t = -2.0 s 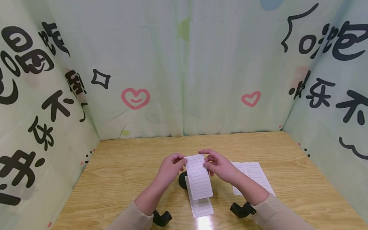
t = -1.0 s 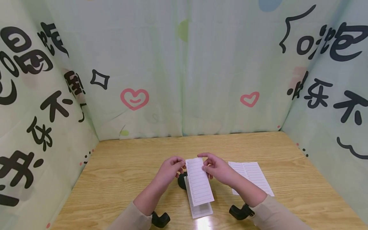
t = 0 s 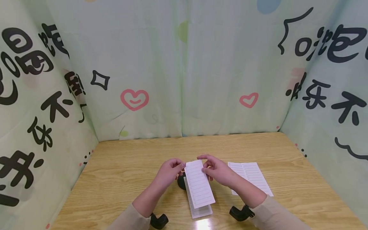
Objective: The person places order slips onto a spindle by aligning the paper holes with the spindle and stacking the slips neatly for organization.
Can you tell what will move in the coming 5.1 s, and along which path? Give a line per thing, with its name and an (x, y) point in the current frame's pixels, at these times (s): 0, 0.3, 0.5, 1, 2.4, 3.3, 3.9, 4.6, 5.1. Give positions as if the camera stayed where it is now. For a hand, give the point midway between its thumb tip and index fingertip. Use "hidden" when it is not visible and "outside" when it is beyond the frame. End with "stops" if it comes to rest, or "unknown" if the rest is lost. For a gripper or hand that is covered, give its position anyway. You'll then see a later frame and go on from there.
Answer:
white lined order slip: (200, 184) (199, 189) (199, 192) (201, 196) (199, 199) stops
white lined order slip: (257, 178) (257, 178) (257, 178) (257, 178) (257, 178) (257, 180) (258, 180) (246, 174) (227, 175)
left hand: (190, 164) (191, 168) (191, 171) (190, 177) stops
right hand: (204, 163) (203, 169) (203, 171) (201, 176) (251, 163) (258, 168) (261, 165) (248, 155) (231, 156)

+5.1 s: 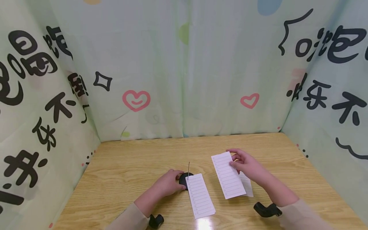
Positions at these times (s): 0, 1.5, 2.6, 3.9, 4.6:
white lined order slip: (228, 175) (205, 179) (202, 179) (201, 197) (201, 197)
left hand: (190, 179) (194, 159) (193, 160) (192, 176) (189, 177)
right hand: (232, 156) (209, 158) (207, 160) (203, 178) (220, 171)

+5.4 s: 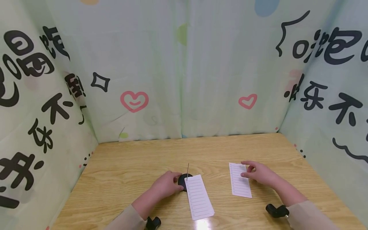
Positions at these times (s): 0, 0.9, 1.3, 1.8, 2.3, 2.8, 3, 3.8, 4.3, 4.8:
white lined order slip: (240, 180) (240, 180) (237, 190) (236, 190) (235, 189) (228, 182) (226, 179) (215, 177) (205, 180) (203, 181)
left hand: (188, 179) (188, 180) (188, 179) (187, 180) (188, 180) (188, 180) (188, 180) (189, 175) (191, 159) (195, 161)
right hand: (244, 168) (245, 170) (245, 167) (236, 175) (236, 174) (233, 164) (231, 161) (222, 158) (212, 160) (209, 161)

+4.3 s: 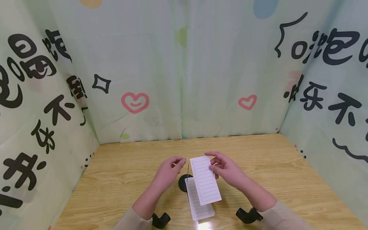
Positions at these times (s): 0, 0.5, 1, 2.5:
white lined order slip: (205, 180) (203, 182) (203, 182) (202, 189)
left hand: (191, 160) (195, 161) (195, 162) (192, 170)
right hand: (212, 160) (209, 161) (208, 162) (205, 168)

